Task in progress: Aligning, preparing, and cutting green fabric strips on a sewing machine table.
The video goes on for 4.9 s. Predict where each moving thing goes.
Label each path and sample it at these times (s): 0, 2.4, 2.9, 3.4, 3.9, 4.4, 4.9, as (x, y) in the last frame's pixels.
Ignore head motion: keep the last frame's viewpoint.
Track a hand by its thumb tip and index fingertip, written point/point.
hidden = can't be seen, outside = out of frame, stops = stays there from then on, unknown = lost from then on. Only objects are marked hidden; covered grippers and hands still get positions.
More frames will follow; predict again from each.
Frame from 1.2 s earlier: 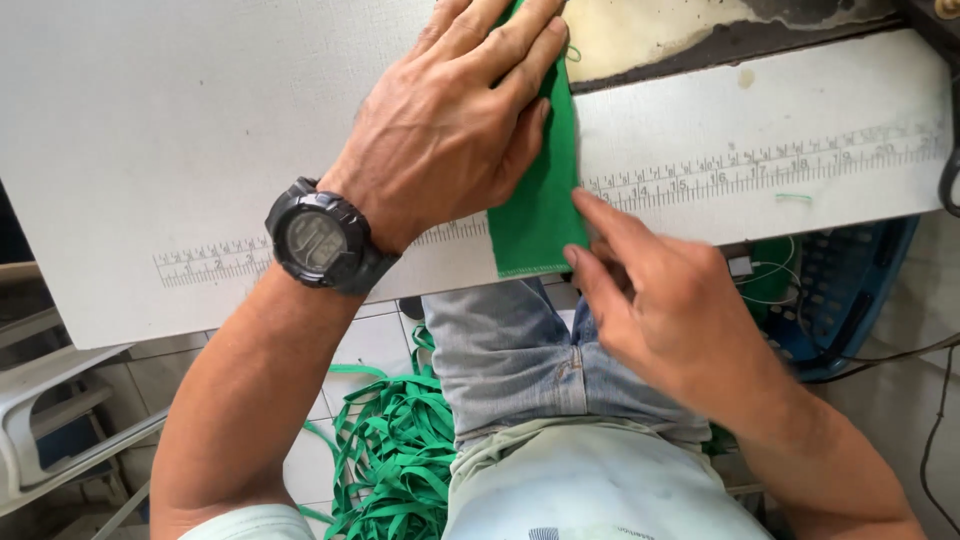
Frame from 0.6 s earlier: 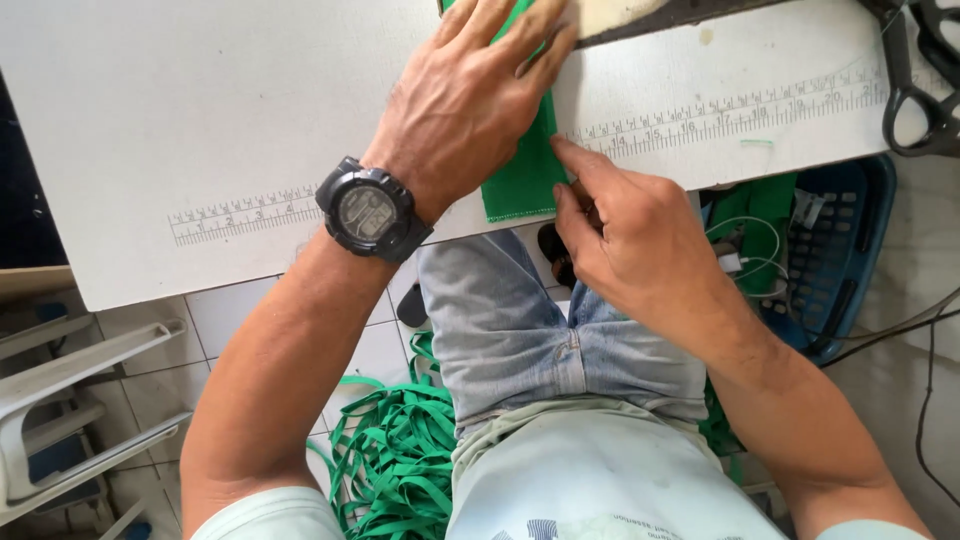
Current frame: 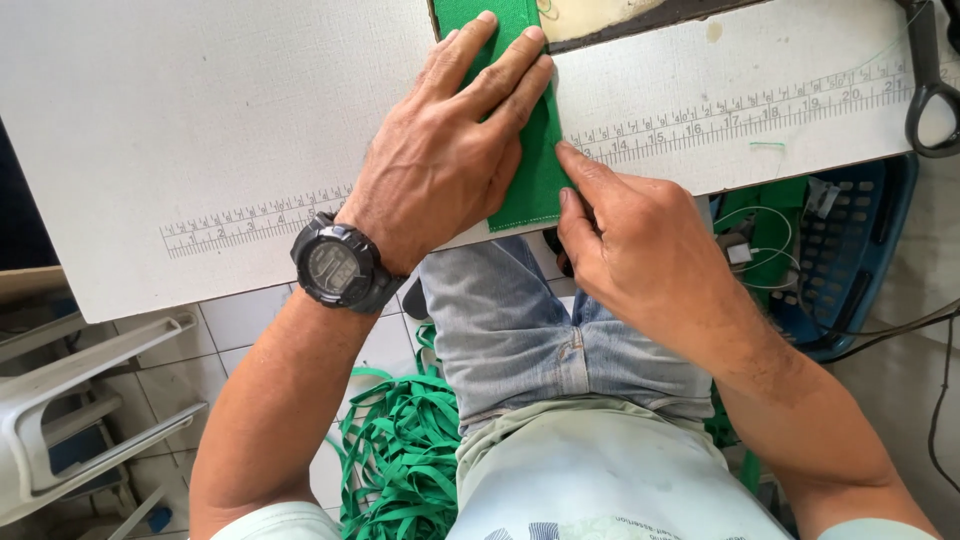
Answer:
green fabric strip: (522, 112) hidden (515, 90) (518, 86) (511, 97) (516, 103) (510, 94)
large black-handled tailor scissors: (933, 52) (747, 55) (831, 18) (879, 18) (940, 19) stops
right hand: (561, 197)/(556, 137) (791, 189)/(824, 70) (838, 147)/(868, 60) unknown

